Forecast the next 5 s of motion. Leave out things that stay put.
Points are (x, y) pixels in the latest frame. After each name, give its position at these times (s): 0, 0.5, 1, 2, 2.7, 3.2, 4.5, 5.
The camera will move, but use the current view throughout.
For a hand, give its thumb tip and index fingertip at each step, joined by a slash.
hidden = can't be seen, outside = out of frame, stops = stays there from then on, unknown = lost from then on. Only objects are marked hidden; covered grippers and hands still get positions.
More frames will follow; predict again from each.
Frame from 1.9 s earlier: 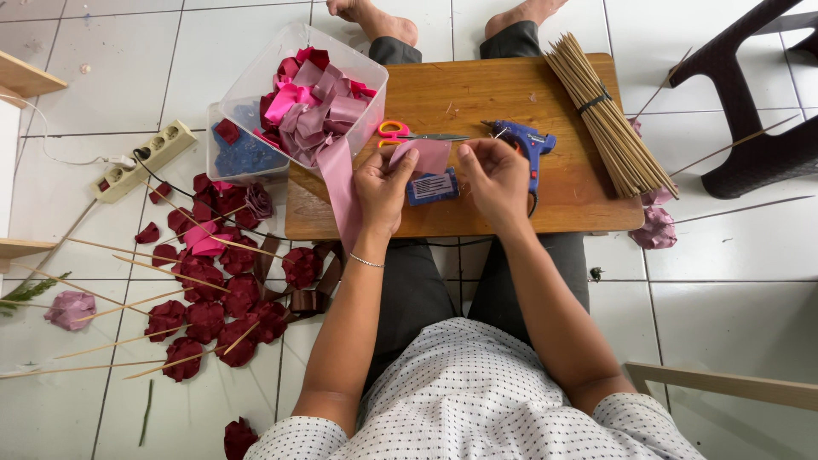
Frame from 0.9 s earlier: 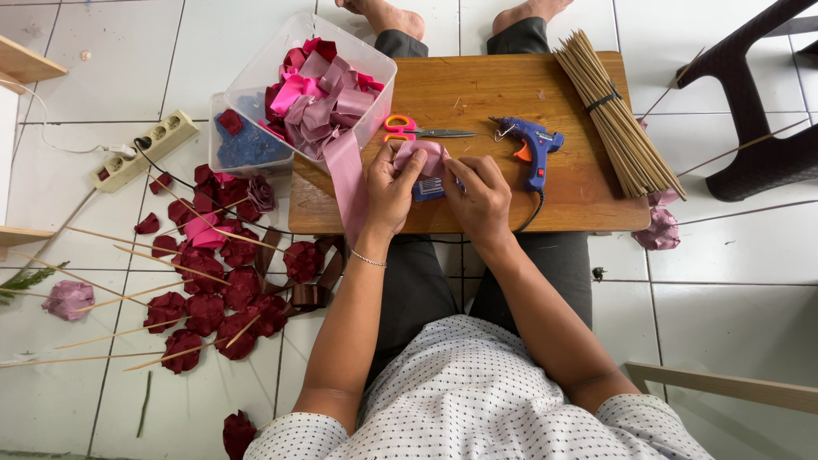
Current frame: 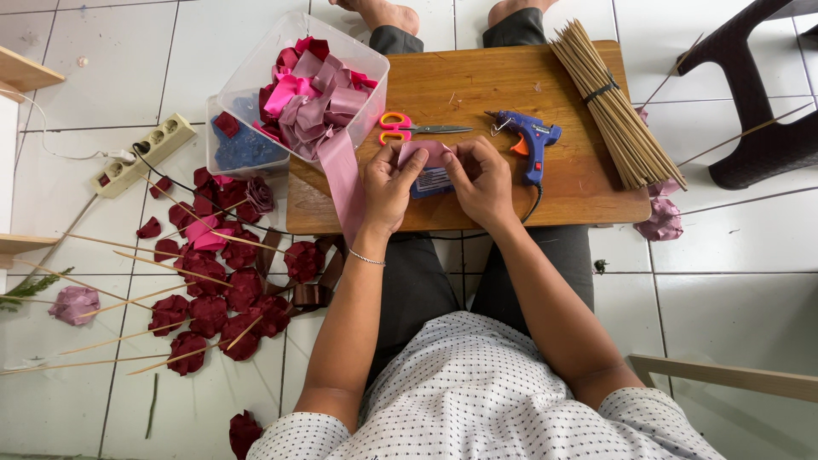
blue hot glue gun: (532, 132) (532, 132) (532, 132) (532, 132) (532, 132) (532, 132) (515, 117) (516, 126)
dusty pink ribbon piece: (426, 153) (432, 148) (443, 154) (461, 155) (448, 162) (444, 161) (427, 136) (419, 125)
left hand: (426, 148)/(422, 151) (410, 145)/(393, 137) (425, 151)/(399, 137) (439, 160)/(422, 140) (431, 157)/(418, 138) (430, 156)/(411, 138) (415, 147)/(412, 142) (407, 141)/(404, 137)
right hand: (445, 153)/(447, 156) (453, 150)/(453, 155) (468, 148)/(463, 153) (480, 144)/(479, 150) (469, 150)/(468, 155) (465, 150)/(465, 151) (512, 146)/(557, 129) (503, 142)/(525, 119)

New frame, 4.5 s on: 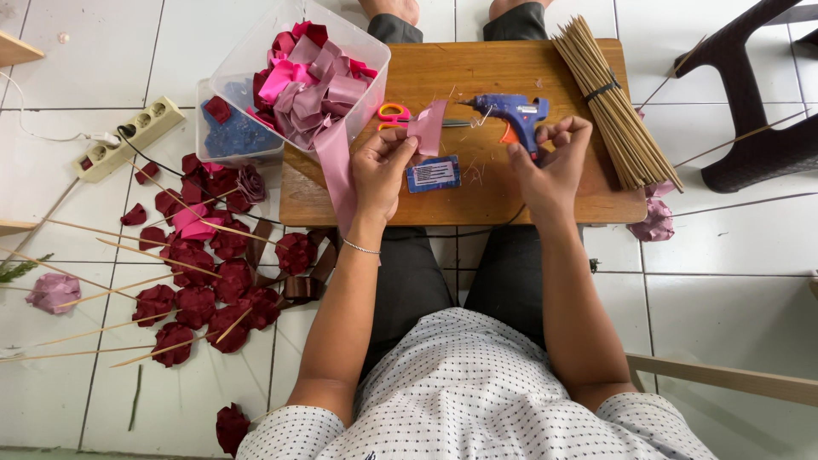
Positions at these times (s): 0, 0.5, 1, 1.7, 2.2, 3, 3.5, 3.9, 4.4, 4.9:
blue hot glue gun: (518, 112) (520, 122) (486, 139) (469, 144) (474, 142) (496, 134) (493, 134) (496, 132) (509, 122) (518, 128)
right hand: (513, 142)/(560, 126) (505, 138)/(529, 116) (476, 150)/(479, 155) (459, 155)/(472, 152) (465, 152)/(477, 151) (485, 146)/(500, 160) (481, 145)/(497, 159) (484, 143)/(499, 158) (499, 134)/(504, 153) (515, 141)/(537, 143)

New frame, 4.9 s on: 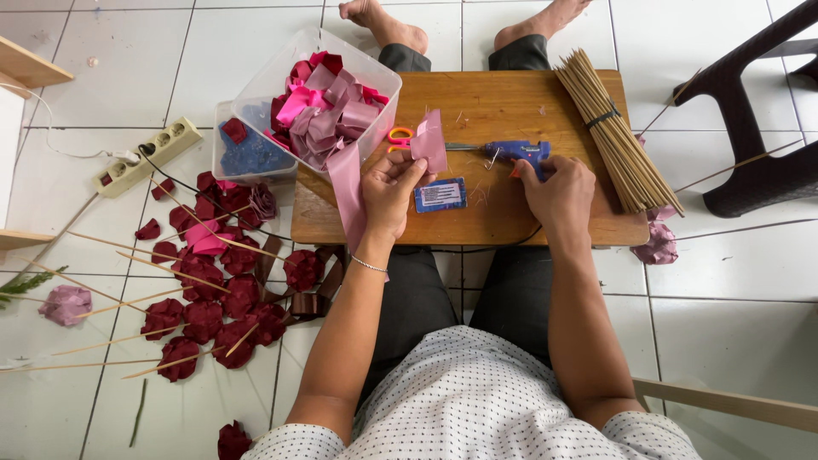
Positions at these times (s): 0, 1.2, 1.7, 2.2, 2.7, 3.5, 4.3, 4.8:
dusty pink ribbon piece: (429, 143) (443, 160) (441, 150) (441, 150) (441, 165) (457, 155) (459, 158) (459, 164)
left hand: (424, 160)/(417, 154) (436, 168)/(431, 162) (439, 166)/(426, 154) (439, 169)/(427, 150) (428, 161)/(417, 147) (443, 170)/(432, 152) (445, 171)/(431, 154) (453, 179)/(434, 146)
right hand: (520, 165)/(541, 167) (446, 165)/(467, 160) (447, 166)/(478, 154) (449, 166)/(483, 154) (460, 173)/(483, 156) (452, 166)/(486, 150) (450, 171)/(487, 156) (448, 169)/(489, 162)

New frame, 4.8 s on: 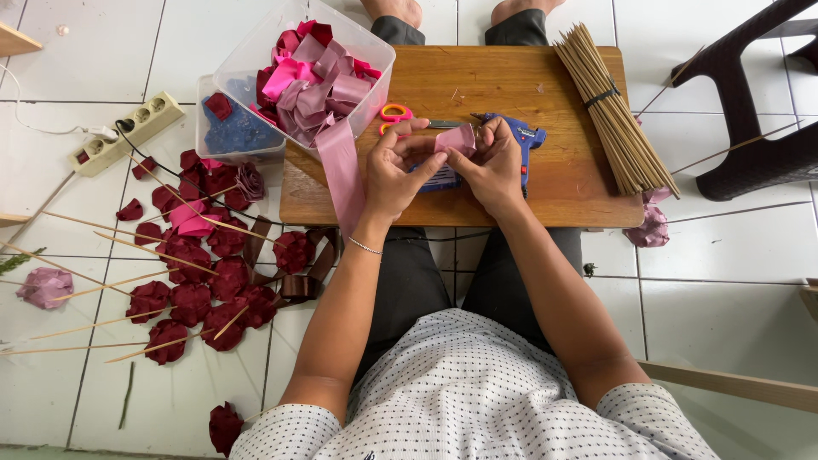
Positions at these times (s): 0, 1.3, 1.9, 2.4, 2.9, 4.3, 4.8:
dusty pink ribbon piece: (455, 141) (446, 135) (444, 135) (315, 46) (332, 137) hidden hidden
roll of pink satin ribbon: (350, 91) (350, 91) (350, 91) (350, 91) (350, 91) (339, 42) (355, 27)
left hand: (449, 156)/(429, 122) (433, 146)/(408, 121) (433, 147)/(419, 129) (306, 62)/(289, 56) (338, 149)/(290, 139) (351, 40)/(307, 3) unknown
right hand: (444, 146)/(485, 140) (453, 136)/(480, 126) (454, 140)/(479, 120) (461, 134)/(476, 129) (455, 135)/(460, 131) (451, 139)/(456, 142) (451, 139)/(457, 140)

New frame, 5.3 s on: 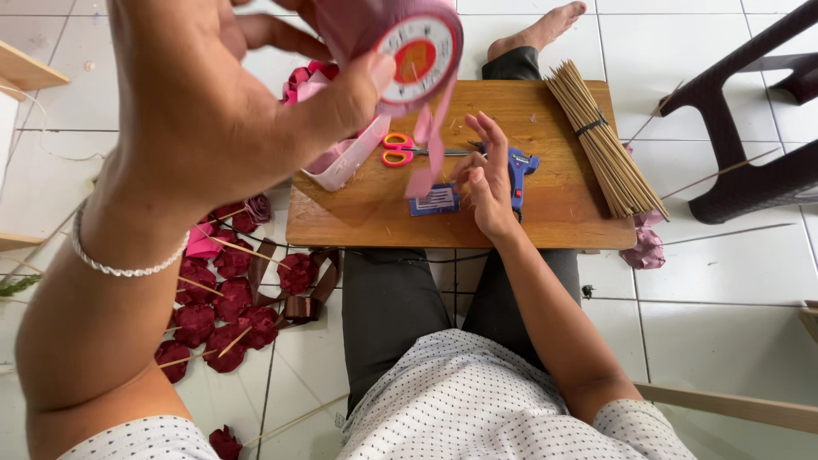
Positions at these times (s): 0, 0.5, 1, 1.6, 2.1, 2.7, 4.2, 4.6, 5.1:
blue hot glue gun: (519, 164) (519, 164) (519, 164) (519, 164) (519, 164) (519, 164) (519, 164) (512, 157) (524, 139)
roll of pink satin ribbon: (396, 45) (412, 137) (210, 260) (251, 375) (240, 369) (348, 353) (296, 346) stops
curled pink ribbon petal: hidden (446, 262) (408, 209) (338, 90) hidden hidden hidden hidden hidden
dusty pink ribbon petal: hidden hidden hidden hidden hidden hidden (380, 156) (447, 154) (435, 149)
left hand: (376, 55)/outside (411, 174)/(366, 42) (92, 254)/(126, 246) (261, 404)/(253, 347) (246, 395)/(233, 335) (343, 371)/(338, 356) (373, 162)/(351, 128) (446, 158)/(431, 147) (427, 157)/(417, 134)
right hand: (476, 168)/(478, 119) (436, 244)/(407, 241) (402, 207)/(407, 200) (321, 94)/(324, 81) (325, 159)/(300, 122) (333, 110)/(318, 116) (394, 142)/(391, 107) (502, 178)/(540, 164) (514, 170)/(553, 156)

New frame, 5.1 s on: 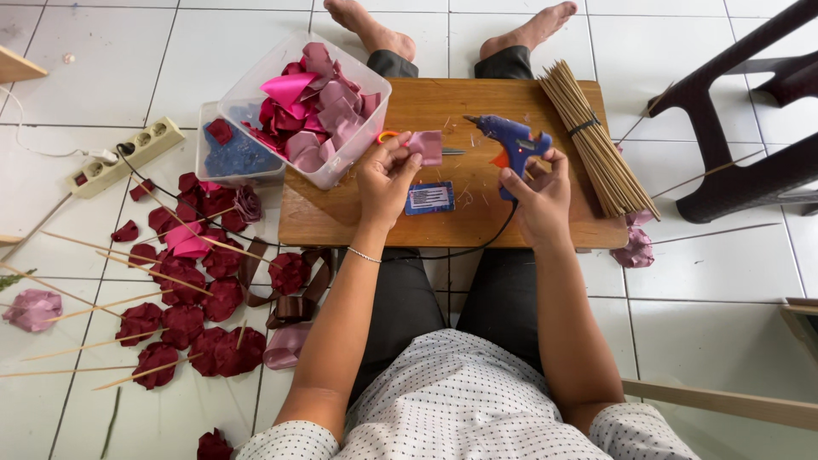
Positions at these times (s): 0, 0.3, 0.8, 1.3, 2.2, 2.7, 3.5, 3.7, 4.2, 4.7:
blue hot glue gun: (514, 138) (491, 164) (466, 177) (472, 172) (485, 167) (504, 159) (522, 169) stops
left hand: (418, 155)/(408, 133) (410, 153)/(407, 143) (417, 151)/(413, 144) (410, 150)/(409, 143) (428, 159)/(426, 152) (426, 159)/(426, 152) (421, 159)/(420, 151) stops
right hand: (504, 169)/(543, 155) (488, 177)/(482, 184) (456, 187)/(479, 192) (464, 182)/(480, 184) (476, 177)/(490, 181) (499, 170)/(490, 183) (628, 164)/(624, 158) (649, 201)/(648, 202) (717, 250)/(713, 251) outside/(796, 225)

